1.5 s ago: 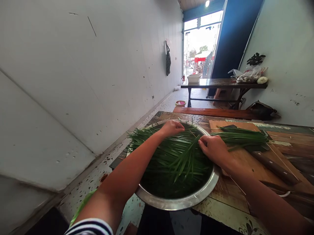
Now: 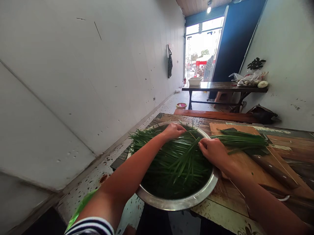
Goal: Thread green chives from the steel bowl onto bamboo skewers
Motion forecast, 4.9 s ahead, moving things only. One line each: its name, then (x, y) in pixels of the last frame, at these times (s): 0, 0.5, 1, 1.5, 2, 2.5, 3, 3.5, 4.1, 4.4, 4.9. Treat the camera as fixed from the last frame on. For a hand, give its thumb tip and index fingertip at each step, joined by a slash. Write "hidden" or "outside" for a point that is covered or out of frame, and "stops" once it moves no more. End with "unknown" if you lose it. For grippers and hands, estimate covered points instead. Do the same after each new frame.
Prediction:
left hand: (184, 132)/(186, 132) (185, 133)/(187, 132) (182, 133)/(184, 132) (182, 135)/(183, 134) (181, 127)/(182, 128) (178, 134)/(182, 133) (179, 135)/(182, 136) (180, 136)/(182, 136) (184, 131)/(185, 130) stops

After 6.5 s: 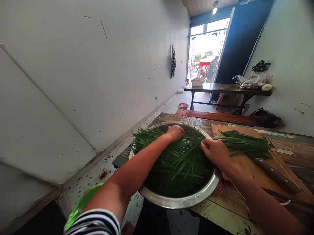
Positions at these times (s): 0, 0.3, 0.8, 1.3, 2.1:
left hand: (183, 135)/(185, 134) (186, 136)/(186, 136) (185, 133)/(185, 134) (187, 132)/(188, 134) (175, 132)/(176, 131)

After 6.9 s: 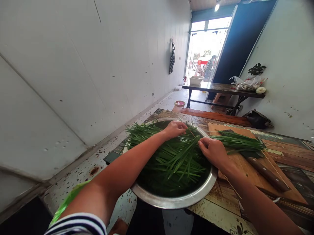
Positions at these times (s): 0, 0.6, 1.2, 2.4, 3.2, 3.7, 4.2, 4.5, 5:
left hand: (185, 131)/(188, 130) (183, 134)/(183, 134) (182, 131)/(183, 132) (184, 128)/(184, 129) (186, 130)/(186, 129) (186, 130)/(186, 130) (190, 136)/(193, 136) (182, 133)/(182, 133) (182, 131)/(183, 132)

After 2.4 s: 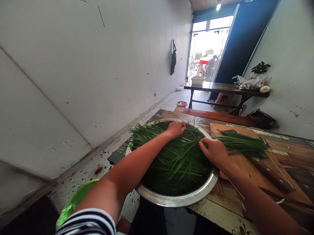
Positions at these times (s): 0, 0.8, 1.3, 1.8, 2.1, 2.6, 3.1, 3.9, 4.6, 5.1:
left hand: (185, 128)/(186, 129) (187, 130)/(188, 130) (188, 130)/(188, 130) (192, 136)/(194, 136) (184, 133)/(184, 133) (184, 131)/(185, 132) (186, 131)/(187, 129) (190, 137)/(196, 138) (182, 134)/(183, 133) (183, 129)/(185, 130)

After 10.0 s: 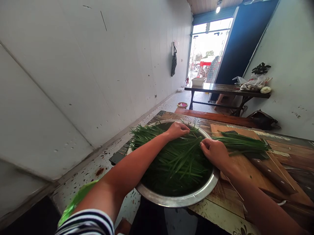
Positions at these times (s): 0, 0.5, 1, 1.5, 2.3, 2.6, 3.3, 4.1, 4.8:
bamboo skewer threaded with green chives: (198, 140) (198, 140) (198, 140) (199, 140) (201, 136) (203, 134) (198, 140) stops
left hand: (189, 132)/(190, 131) (186, 128)/(187, 128) (188, 130)/(189, 130) (189, 131)/(191, 131) (162, 132)/(164, 131) (192, 137)/(197, 133) (182, 135)/(181, 135) (185, 135)/(186, 136) (187, 134)/(188, 134)
right hand: (201, 143)/(201, 147) (201, 143)/(201, 146) (202, 143)/(201, 147) (202, 142)/(201, 146) (205, 138)/(204, 141) (208, 137)/(207, 141) (202, 143)/(202, 148) stops

